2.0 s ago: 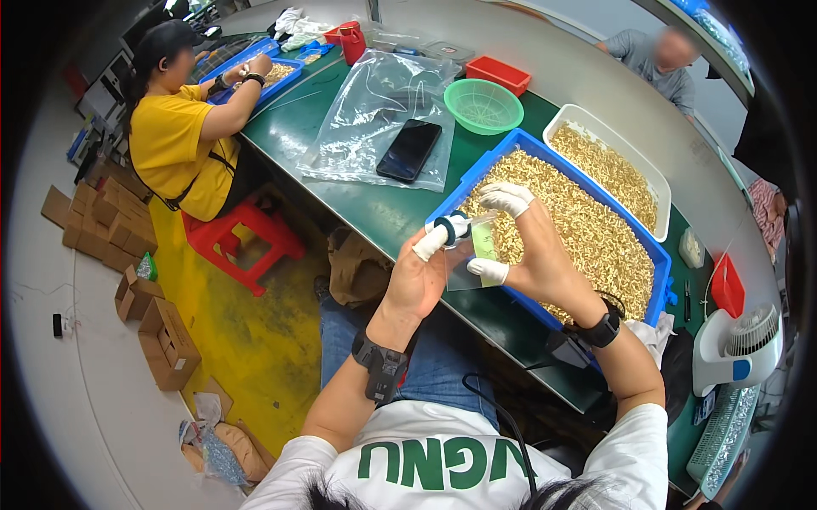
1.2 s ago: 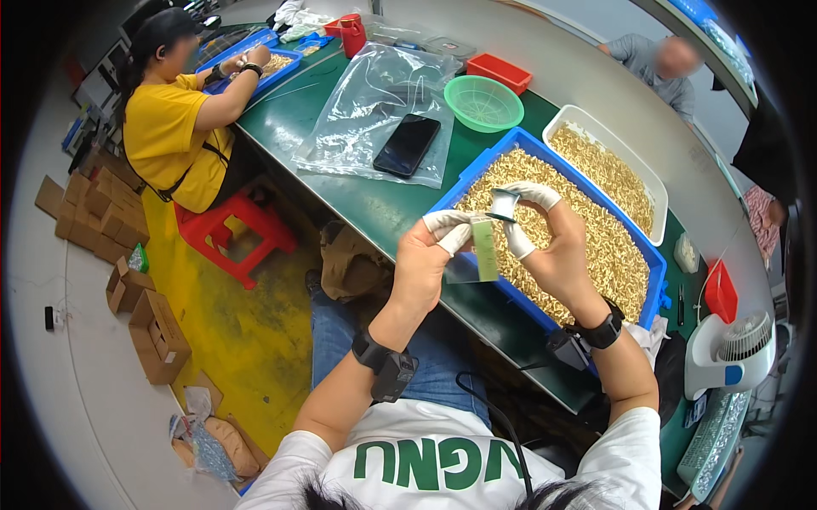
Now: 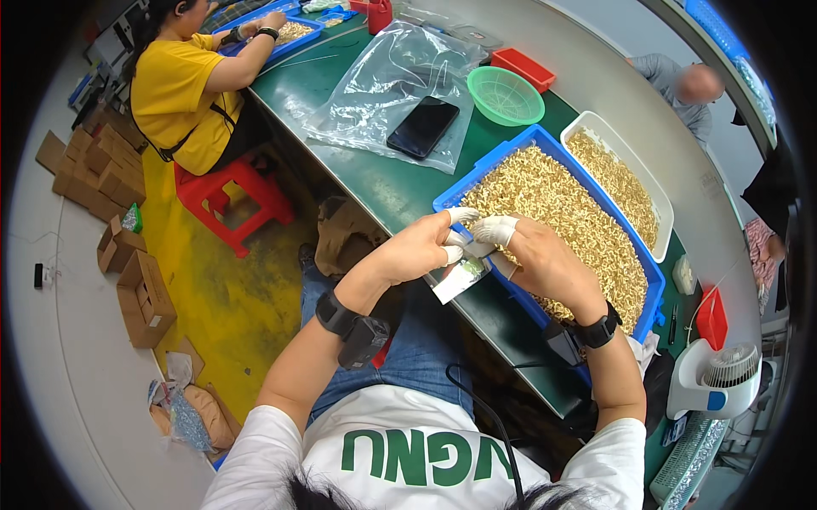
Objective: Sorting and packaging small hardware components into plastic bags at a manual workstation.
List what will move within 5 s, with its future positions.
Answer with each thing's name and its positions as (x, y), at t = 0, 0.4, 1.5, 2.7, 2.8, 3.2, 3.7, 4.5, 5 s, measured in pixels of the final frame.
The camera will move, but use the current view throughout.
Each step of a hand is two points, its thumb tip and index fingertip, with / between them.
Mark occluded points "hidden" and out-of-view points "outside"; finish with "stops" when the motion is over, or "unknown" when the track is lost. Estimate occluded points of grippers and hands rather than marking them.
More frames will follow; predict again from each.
small clear bag with green label: (460, 277) (460, 279) (468, 280) (460, 254) (461, 254) (480, 252) (461, 260) (491, 239) (501, 241)
white tape roll on teal spool: (475, 244) (469, 238) hidden (485, 233) (484, 231) (491, 218) (506, 215) (529, 188) (540, 196)
left hand: (462, 255)/(481, 216) (471, 256)/(479, 209) (472, 258)/(487, 226) (466, 246)/(469, 245) (466, 245)/(468, 244) (486, 243)/(480, 240) (469, 233)/(477, 235) (481, 256)/(477, 218) (498, 247)/(502, 217)
right hand: (498, 257)/(488, 237) (499, 259)/(485, 242) (497, 251)/(481, 226) (500, 249)/(489, 220) (497, 246)/(489, 220) (505, 232)/(498, 209) (520, 227)/(512, 196) (535, 199)/(536, 167) (555, 205)/(535, 162)

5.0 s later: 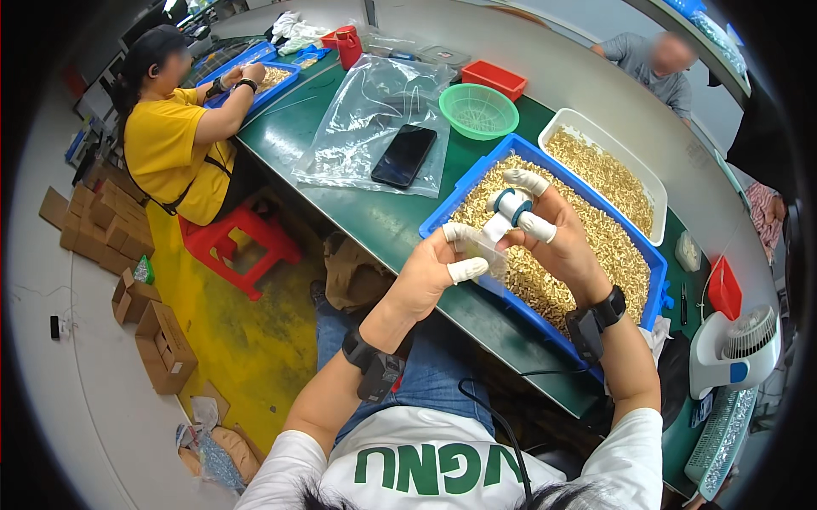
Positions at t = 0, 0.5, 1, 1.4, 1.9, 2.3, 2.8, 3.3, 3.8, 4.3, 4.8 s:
small clear bag with green label: (485, 256) (472, 252) (474, 260) (446, 239) (460, 259) (451, 265) (459, 264) (456, 275) (449, 278) (401, 256) (377, 222)
white tape roll on teal spool: (513, 207) (516, 204) (514, 204) (475, 216) (479, 228) (466, 220) (474, 217) (479, 227) (474, 231) (449, 234) (449, 234)
small black snips: (683, 305) (683, 305) (683, 305) (692, 302) (698, 300) (567, 224) (506, 254) (507, 256) (493, 259) (504, 230) (504, 230)
left hand: (481, 262)/(483, 232) (481, 251)/(482, 232) (468, 241)/(480, 229) (451, 232)/(462, 225) (461, 260)/(472, 246) (455, 255)/(465, 242) (458, 253)/(467, 234) (459, 264)/(470, 241) (454, 270)/(463, 246) (406, 246)/(412, 235) (383, 227)/(385, 216)
right hand: (527, 213)/(505, 174) (530, 214)/(508, 180) (519, 213)/(501, 179) (642, 197)/(644, 182) (687, 300)/(693, 300) (589, 234)/(574, 215) (511, 248)/(505, 270) (500, 242)/(496, 261) (494, 247)/(490, 260) (515, 227)/(507, 234) (517, 227)/(513, 243)

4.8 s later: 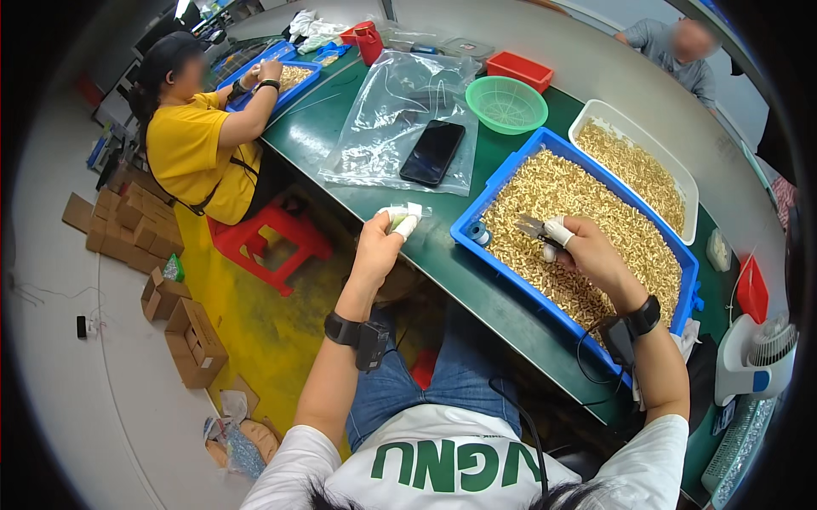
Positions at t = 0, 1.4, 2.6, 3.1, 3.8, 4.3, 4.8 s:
small clear bag with green label: (407, 222) (415, 225) (410, 215) (425, 210) (406, 213) stops
small black snips: (536, 231) (541, 230) (547, 224) (554, 181) (713, 270) (705, 287) (705, 287)
left hand: (413, 227)/(415, 215) (421, 220)/(422, 218) (409, 230)/(423, 212) (407, 222)/(412, 198) (400, 236)/(402, 218) (445, 256)/(454, 240) (523, 323)/(542, 310)
right hand: (549, 227)/(546, 243) (551, 231)/(555, 237) (555, 224)/(550, 217) (549, 171)/(548, 160) (717, 262)/(722, 257) (609, 183)/(610, 166) (618, 213)/(610, 179)

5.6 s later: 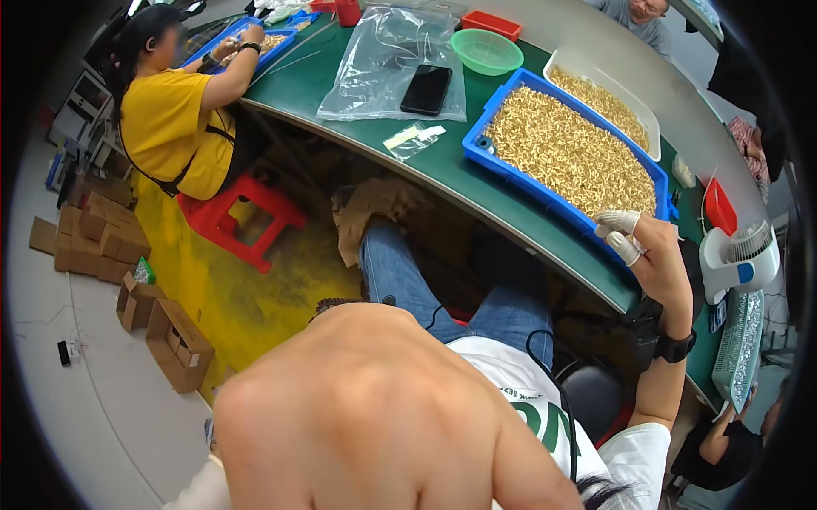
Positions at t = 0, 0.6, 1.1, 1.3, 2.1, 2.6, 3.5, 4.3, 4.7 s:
black wrist camera with strap: hidden hidden hidden hidden hidden hidden (587, 245) (574, 191) (568, 181)
left hand: outside/(345, 491) (497, 184)/(534, 197) (615, 250)/(610, 215) (625, 243)/(617, 216) (614, 269)/(619, 256) (545, 294)/(539, 297) (599, 258)/(600, 241) (591, 189)/(592, 191) (577, 173)/(580, 179)
right hand: (611, 240)/(607, 222) (618, 247)/(612, 233) (582, 111)/(578, 101) (568, 99)/(567, 93) (515, 252)/(499, 245) (466, 342)/(463, 332) (565, 142)/(566, 144) (572, 122)/(561, 113) (585, 140)/(574, 128)

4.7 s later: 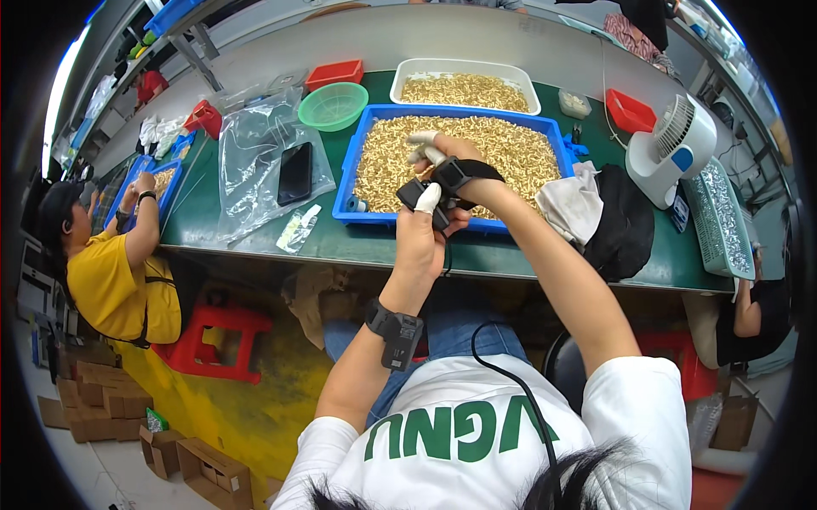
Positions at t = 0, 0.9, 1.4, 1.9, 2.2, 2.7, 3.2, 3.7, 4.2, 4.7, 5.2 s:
large clear plastic bag: (268, 166) (268, 166) (268, 166) (268, 166) (268, 166) (268, 166) (268, 166) (268, 166) (268, 166) (255, 168) (249, 169)
black wrist camera with strap: (430, 198) (528, 204) (687, 211) (670, 125) (658, 168) (649, 170) (649, 150) (634, 188) hidden hidden hidden
left hand: (433, 186)/(443, 186) (507, 217)/(514, 204) (556, 268)/(559, 245) (540, 272)/(548, 266) (464, 221)/(475, 210) (248, 249)/(246, 244) (246, 251)/(238, 242) (251, 246)/(246, 238) (259, 246)/(249, 241) (265, 244)/(253, 238) (276, 235)/(271, 230)
right hand: (433, 145)/(418, 140) (512, 256)/(547, 189) (696, 262)/(701, 176) (672, 156)/(680, 106) (650, 200)/(671, 130) (654, 194)/(667, 135) (650, 179)/(664, 145) (642, 213)/(637, 193) (525, 182)/(504, 170) (268, 220)/(266, 215) (271, 210)/(270, 206)

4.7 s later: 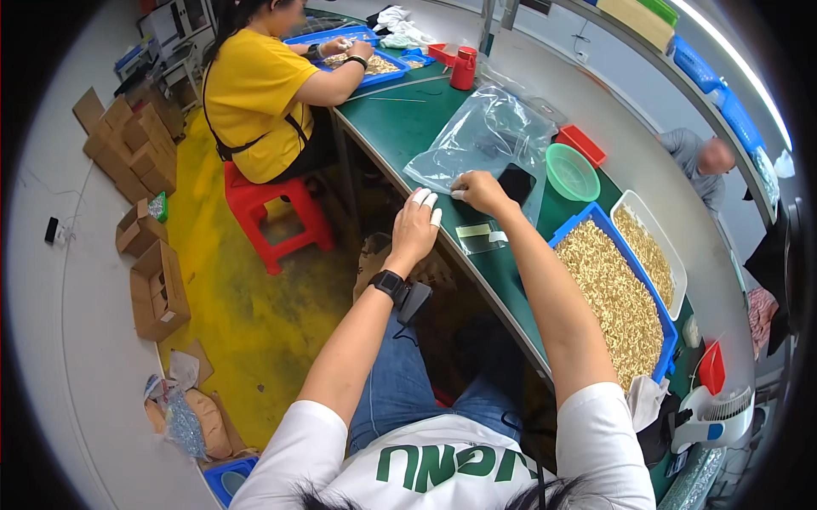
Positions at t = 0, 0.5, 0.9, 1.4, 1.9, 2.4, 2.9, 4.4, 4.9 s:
large clear plastic bag: (485, 150) (479, 145) (488, 143) (493, 142) (507, 144) (500, 143) (496, 140) (496, 164) (496, 164)
left hand: (437, 211)/(431, 196) (453, 215)/(452, 207) (465, 200)/(462, 196) (490, 165)/(490, 142) (500, 166)/(496, 153) (488, 164)/(488, 150) (471, 186)/(477, 173) (447, 455)/(449, 454) (510, 241)/(501, 246)
right hand: (454, 196)/(455, 190) (462, 191)/(463, 187) (476, 184)/(479, 178) (477, 195)/(479, 188) (482, 193)/(486, 189) (483, 190)/(487, 187) (494, 178)/(495, 172) (427, 429)/(421, 429) (445, 368)/(474, 318)

